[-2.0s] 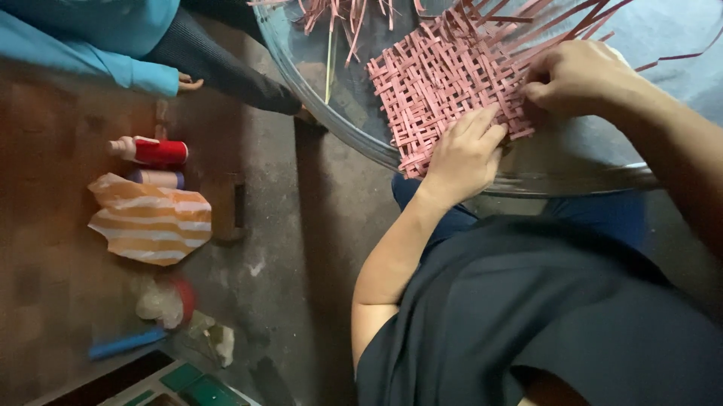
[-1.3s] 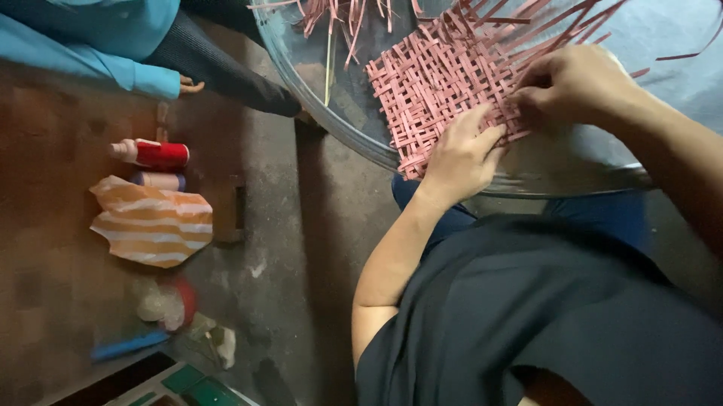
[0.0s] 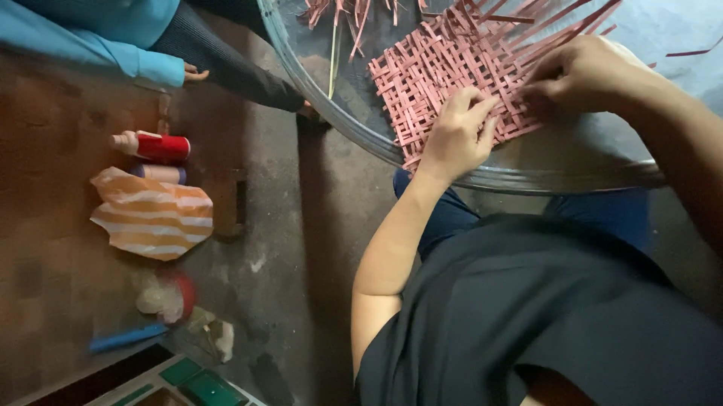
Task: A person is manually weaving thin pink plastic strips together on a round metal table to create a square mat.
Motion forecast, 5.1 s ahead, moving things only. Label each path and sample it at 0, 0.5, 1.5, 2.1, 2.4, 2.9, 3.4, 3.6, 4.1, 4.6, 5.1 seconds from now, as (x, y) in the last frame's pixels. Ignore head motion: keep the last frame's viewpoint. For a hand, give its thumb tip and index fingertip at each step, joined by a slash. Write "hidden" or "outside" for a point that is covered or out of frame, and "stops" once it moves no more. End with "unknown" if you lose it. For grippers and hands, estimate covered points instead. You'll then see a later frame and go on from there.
left hand: (494, 117)/(495, 98) (489, 117)/(484, 107) (484, 111)/(478, 120) (481, 120)/(472, 129) (488, 118)/(475, 126) (483, 119)/(468, 128) (478, 118)/(467, 128) (478, 118)/(467, 128) (476, 117)/(467, 127) stops
right hand: (523, 92)/(530, 92) (524, 98)/(528, 91) (540, 81)/(541, 78) (530, 100)/(538, 94) (528, 103)/(538, 92) (525, 103)/(545, 91) (524, 103)/(547, 91) (526, 102)/(544, 90) (528, 105)/(545, 91) (524, 103)/(547, 94) (481, 115)/(490, 120)

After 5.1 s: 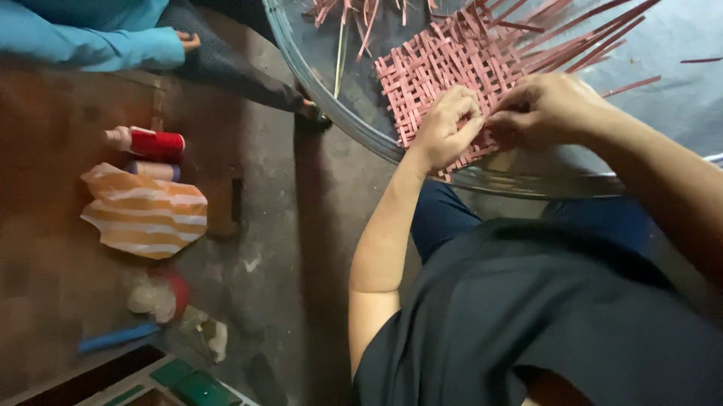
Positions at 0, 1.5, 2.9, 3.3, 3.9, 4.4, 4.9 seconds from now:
thin pink plastic strip: (554, 107) (544, 113) stops
left hand: (480, 118)/(473, 128) (471, 159)/(469, 138) (471, 159)/(478, 139) (473, 160)/(477, 139) (474, 159)/(476, 139) (475, 159)/(473, 141) (476, 158)/(471, 142)
right hand: (489, 121)/(497, 125) (509, 117)/(518, 127) (502, 129)/(510, 133) (506, 124)/(512, 131) (497, 122)/(514, 129) (491, 125)/(502, 128) (498, 135)/(511, 132)

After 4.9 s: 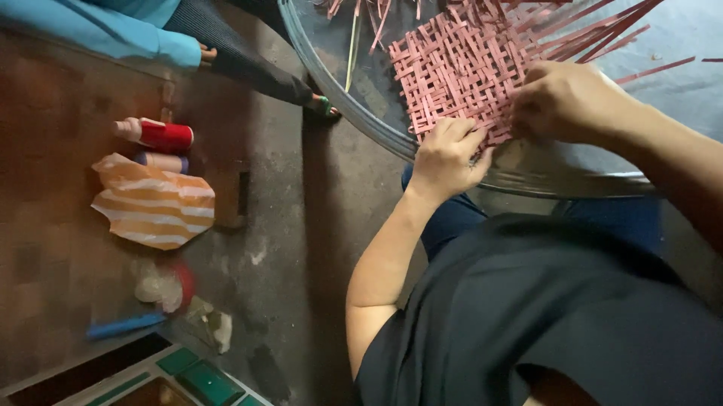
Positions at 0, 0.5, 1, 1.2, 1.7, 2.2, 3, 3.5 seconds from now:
pink woven square mat: (467, 80) (466, 81) (468, 80) (470, 79) (472, 77) (479, 76) (488, 79) (488, 75)
thin pink plastic strip: (560, 99) (560, 98) (558, 101) (559, 101) (561, 103) (573, 100) (585, 104) (585, 104)
left hand: (490, 146)/(484, 130) (475, 136)/(483, 134) (472, 129)/(477, 132) (476, 129)/(480, 128) (472, 130)/(478, 129) (481, 138)/(484, 127) (534, 149)/(539, 111) (537, 140)/(541, 104)
right hand: (513, 123)/(526, 120) (519, 122)/(517, 114) (514, 115)/(519, 105) (519, 103)/(522, 97) (509, 121)/(534, 102) (637, 35)/(645, 49) (619, 43)/(626, 50) (653, 1)/(637, 37)

